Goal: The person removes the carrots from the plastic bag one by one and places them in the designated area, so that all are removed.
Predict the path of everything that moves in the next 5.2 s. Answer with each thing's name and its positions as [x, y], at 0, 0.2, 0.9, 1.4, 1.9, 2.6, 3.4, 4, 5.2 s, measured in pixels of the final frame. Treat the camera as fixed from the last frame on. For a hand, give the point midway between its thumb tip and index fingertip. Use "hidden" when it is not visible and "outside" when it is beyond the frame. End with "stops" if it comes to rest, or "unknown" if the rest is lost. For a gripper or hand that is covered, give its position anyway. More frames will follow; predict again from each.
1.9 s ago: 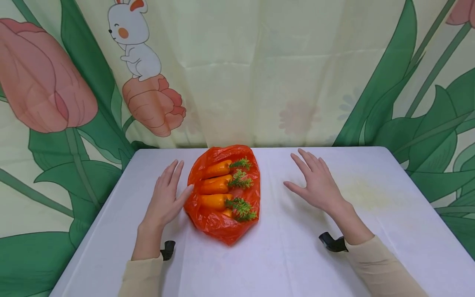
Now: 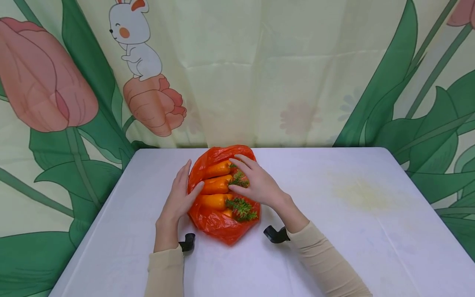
orange carrot with green leaves: [216, 201] [216, 201] [216, 201] [216, 201] [211, 201] [212, 202] [214, 199] [219, 196] [243, 181]
right hand: [232, 174] [227, 177] [213, 189] [210, 197] [210, 202] [212, 205] [217, 200] [226, 197] [252, 183]

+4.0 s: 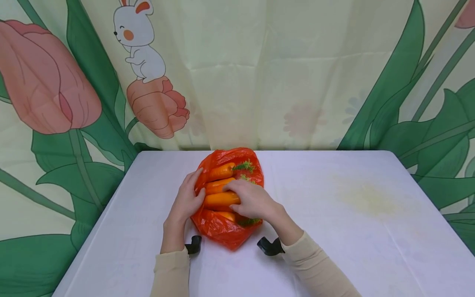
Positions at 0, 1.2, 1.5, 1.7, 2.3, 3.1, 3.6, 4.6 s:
orange carrot with green leaves: [223, 199] [247, 184] [257, 176] [263, 172] [277, 167] [283, 165] stops
right hand: [229, 200] [256, 186] [266, 179] [271, 175] [285, 168] [292, 165] stops

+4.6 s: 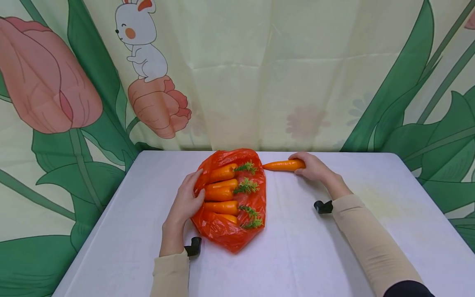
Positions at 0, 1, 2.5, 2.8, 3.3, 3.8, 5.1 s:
right hand: [295, 165] [298, 164] [300, 162] [301, 161] [301, 157] [284, 155] [225, 190]

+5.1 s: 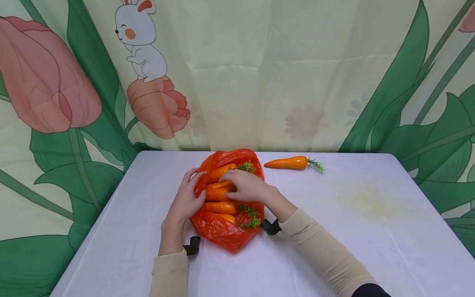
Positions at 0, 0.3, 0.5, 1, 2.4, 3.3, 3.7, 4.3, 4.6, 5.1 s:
orange carrot with green leaves: [219, 190] [218, 190] [218, 191] [218, 191] [228, 189] [246, 184] [262, 179] [282, 176] [288, 175] [293, 173]
right hand: [224, 190] [222, 192] [221, 194] [221, 194] [236, 190] [257, 183] [271, 181] [291, 177] [299, 177] [302, 176]

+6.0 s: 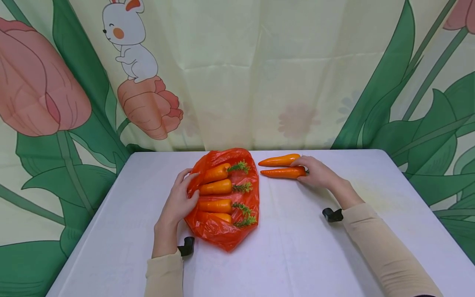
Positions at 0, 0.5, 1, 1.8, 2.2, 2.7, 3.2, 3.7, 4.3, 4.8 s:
right hand: [298, 174] [299, 174] [298, 173] [296, 170] [284, 168] [257, 167] [238, 167] [226, 170] [217, 172] [215, 175]

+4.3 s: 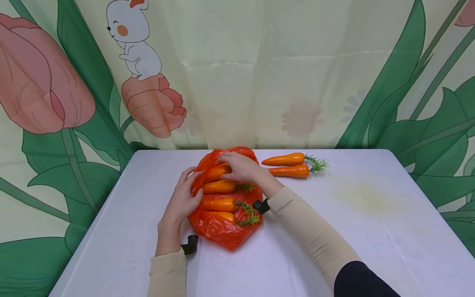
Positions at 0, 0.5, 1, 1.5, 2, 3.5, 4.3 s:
orange carrot with green leaves: [217, 172] [216, 173] [216, 172] [233, 163] [260, 163] [288, 170] [291, 179]
right hand: [221, 171] [218, 174] [221, 171] [242, 162] [270, 164] [299, 171] [301, 179]

